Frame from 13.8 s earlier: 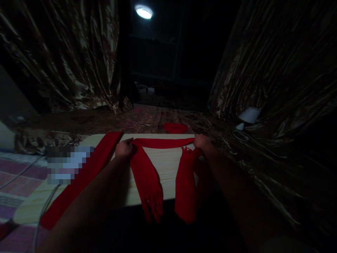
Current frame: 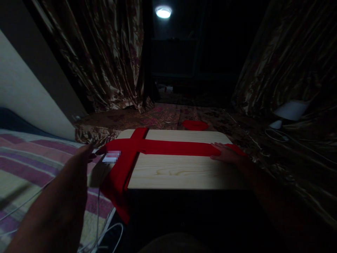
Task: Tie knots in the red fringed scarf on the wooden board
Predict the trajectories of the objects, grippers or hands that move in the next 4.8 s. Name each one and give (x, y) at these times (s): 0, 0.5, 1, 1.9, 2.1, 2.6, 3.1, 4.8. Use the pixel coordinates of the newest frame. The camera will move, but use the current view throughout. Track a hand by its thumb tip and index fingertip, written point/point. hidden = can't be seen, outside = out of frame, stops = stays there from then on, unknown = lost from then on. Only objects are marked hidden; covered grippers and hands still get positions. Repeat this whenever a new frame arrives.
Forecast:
red fringed scarf: (166, 148) (166, 148) (168, 147) (182, 147) (185, 145) (187, 140) (183, 146) (188, 146)
right hand: (211, 157)/(211, 144) (211, 157)/(211, 144) (210, 157)/(210, 144) (210, 150)/(209, 145) (214, 145)/(212, 142) (217, 138)/(214, 136) (215, 147)/(212, 144) (228, 152)/(224, 149)

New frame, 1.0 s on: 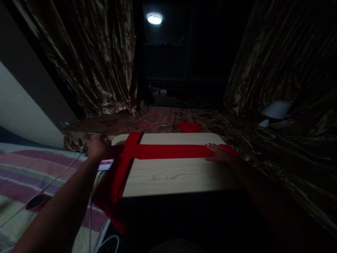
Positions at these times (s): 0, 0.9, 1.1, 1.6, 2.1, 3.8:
red fringed scarf: (163, 151) (178, 150) (180, 148) (182, 143) (179, 149) (183, 149)
right hand: (205, 159)/(205, 145) (204, 152)/(204, 147) (208, 147)/(206, 143) (210, 140)/(208, 138) (210, 148)/(207, 146) (222, 153)/(218, 150)

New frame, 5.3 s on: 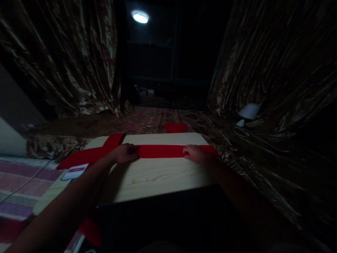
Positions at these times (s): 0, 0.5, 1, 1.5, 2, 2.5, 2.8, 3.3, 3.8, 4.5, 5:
red fringed scarf: (161, 151) (160, 152) (162, 152) (162, 151) (160, 150) (160, 131) (160, 118) (161, 120) (163, 145) (163, 141) (162, 144)
right hand: (186, 156)/(185, 155) (190, 154)/(189, 155) (191, 156)/(189, 158) (191, 152)/(187, 149) (186, 150)/(186, 146) (194, 134)/(193, 131) (201, 123)/(199, 113) (197, 116)/(194, 109) (188, 144)/(185, 143) (190, 143)/(185, 140) (175, 147)/(173, 145)

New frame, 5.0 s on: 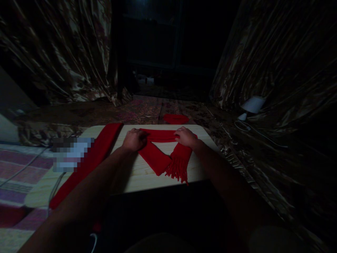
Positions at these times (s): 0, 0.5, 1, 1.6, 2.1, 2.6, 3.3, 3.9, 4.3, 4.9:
right hand: (176, 139)/(174, 136) (177, 135)/(176, 135) (180, 143)/(178, 143) (182, 134)/(180, 134) (178, 139)/(176, 136) (161, 159)/(162, 152) (165, 146)/(164, 147) (154, 142)/(149, 136) (162, 136)/(159, 135) (169, 139)/(167, 139)

